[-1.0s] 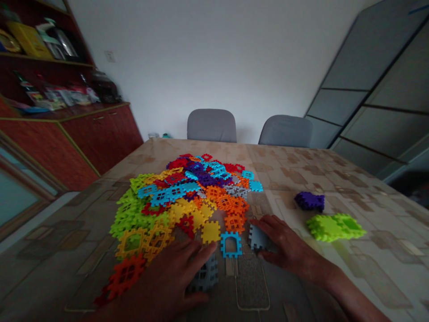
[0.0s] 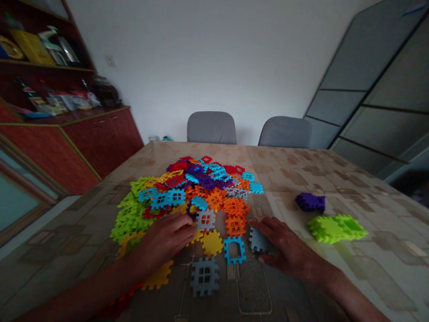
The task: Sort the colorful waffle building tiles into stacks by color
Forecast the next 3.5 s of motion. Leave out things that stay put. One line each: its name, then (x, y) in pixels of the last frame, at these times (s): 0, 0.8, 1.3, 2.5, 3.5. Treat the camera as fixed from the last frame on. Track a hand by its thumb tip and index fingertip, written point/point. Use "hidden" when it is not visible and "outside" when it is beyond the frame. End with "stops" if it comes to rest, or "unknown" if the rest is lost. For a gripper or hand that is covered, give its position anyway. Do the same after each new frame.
gray window tile: (206, 219) (207, 222) (202, 277) hidden hidden
left hand: (192, 230)/(196, 235) (204, 233)/(212, 216) (183, 293)/(223, 259) (198, 300)/(212, 253) (193, 301)/(213, 254)
right hand: (259, 255)/(248, 227) (259, 257)/(249, 225) (259, 256)/(248, 226) (236, 288)/(223, 285) (263, 254)/(248, 217)

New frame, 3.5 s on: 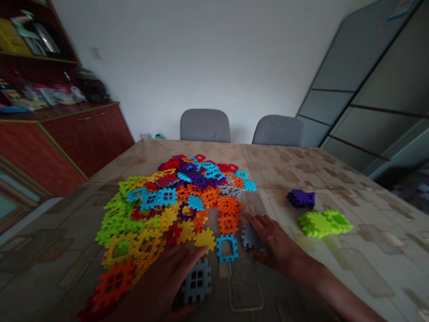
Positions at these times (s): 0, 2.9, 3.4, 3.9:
stack of gray window tiles: (197, 281) (253, 172) (297, 190) (327, 179)
solid gray tiles: (251, 236) (384, 216) (418, 217) (418, 217)
left hand: (185, 302)/(205, 254) (259, 179)/(249, 158) (287, 198)/(294, 170) (303, 207)/(316, 174)
right hand: (255, 251)/(241, 215) (374, 212)/(388, 201) (318, 187)/(306, 181) (334, 178)/(330, 174)

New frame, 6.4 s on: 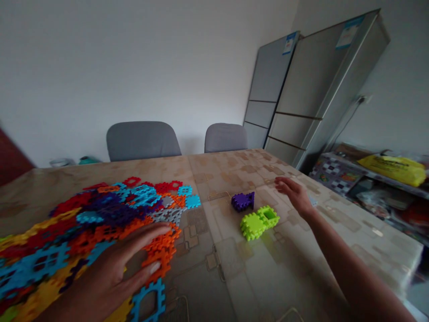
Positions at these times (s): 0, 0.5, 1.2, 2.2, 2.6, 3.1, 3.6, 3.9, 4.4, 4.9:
stack of purple tiles: (243, 201) (243, 201) (244, 201) (235, 205) stops
stack of lime green tiles: (259, 223) (259, 223) (259, 223) (259, 223) (261, 222) (257, 229) (253, 237) (254, 238) (256, 244) (255, 242)
left hand: (156, 256)/(170, 230) (189, 278)/(201, 237) (244, 205)/(242, 194) (232, 220)/(237, 199) (251, 246)/(255, 211) (247, 244)/(251, 213) (243, 254)/(244, 219) (245, 250)/(244, 219) (249, 262)/(246, 225) (246, 257)/(245, 226)
right hand: (277, 182)/(274, 181) (282, 193)/(272, 195) (252, 190)/(249, 191) (251, 187)/(251, 191) (265, 208)/(263, 209) (258, 214)/(258, 220) unknown

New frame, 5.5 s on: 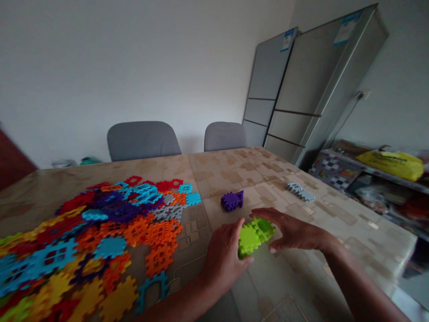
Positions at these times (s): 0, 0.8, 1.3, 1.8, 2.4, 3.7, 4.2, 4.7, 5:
blue arch tile: (153, 292) (153, 292) (153, 292) (153, 292) (153, 292) (153, 292) (153, 292) (153, 292) (135, 300)
left hand: (244, 257)/(243, 220) (232, 216)/(229, 193) (236, 203)/(234, 192) (238, 207)/(236, 196) (239, 207)/(237, 196) outside/(107, 301) unknown
right hand: (269, 256)/(250, 216) (255, 207)/(243, 187) (246, 208)/(227, 192) (247, 208)/(229, 194) (247, 206)/(230, 193) (231, 239)/(231, 233) (230, 236)/(229, 231) outside outside

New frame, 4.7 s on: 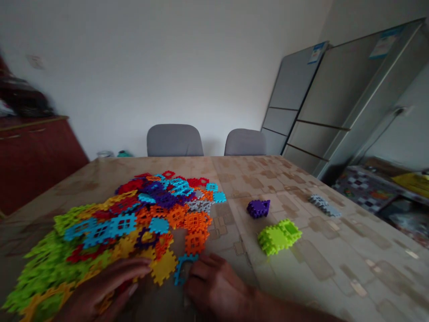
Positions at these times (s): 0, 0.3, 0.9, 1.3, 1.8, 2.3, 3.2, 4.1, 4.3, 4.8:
blue arch tile: (186, 268) (183, 269) (165, 302) stops
left hand: (134, 282)/(144, 270) (130, 279)/(143, 267) (146, 245)/(159, 228) (149, 248)/(161, 235) (119, 293)/(143, 265) (142, 315)/(173, 282) (155, 280)/(167, 285) (139, 277)/(156, 255) (149, 298)/(171, 263) (113, 282)/(122, 272)
right hand: (186, 295)/(193, 297) (182, 295)/(177, 295) (200, 234)/(193, 222) (200, 236)/(192, 224) (178, 269)/(167, 262) (190, 248)/(181, 249) (197, 246)/(190, 239) (197, 242)/(187, 236) (196, 246)/(188, 247) (176, 284)/(167, 277)

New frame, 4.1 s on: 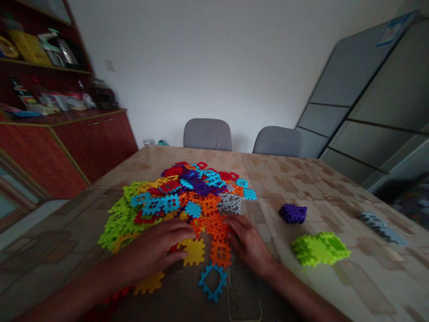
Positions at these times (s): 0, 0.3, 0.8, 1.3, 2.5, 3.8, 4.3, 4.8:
solid yellow tile: (194, 251) (194, 251) (194, 251) (190, 256) (195, 288) (195, 288) hidden hidden
solid yellow tile: hidden hidden hidden hidden hidden (182, 246) (194, 286) (201, 281)
left hand: (182, 248)/(195, 234) (188, 267)/(207, 244) (166, 246)/(171, 241) unknown
right hand: (231, 232)/(221, 224) (231, 235)/(224, 234) (211, 263)/(204, 255) (195, 276)/(191, 240) (214, 283)/(205, 262) (201, 315)/(197, 255) (201, 317)/(207, 244) (203, 310)/(206, 246)

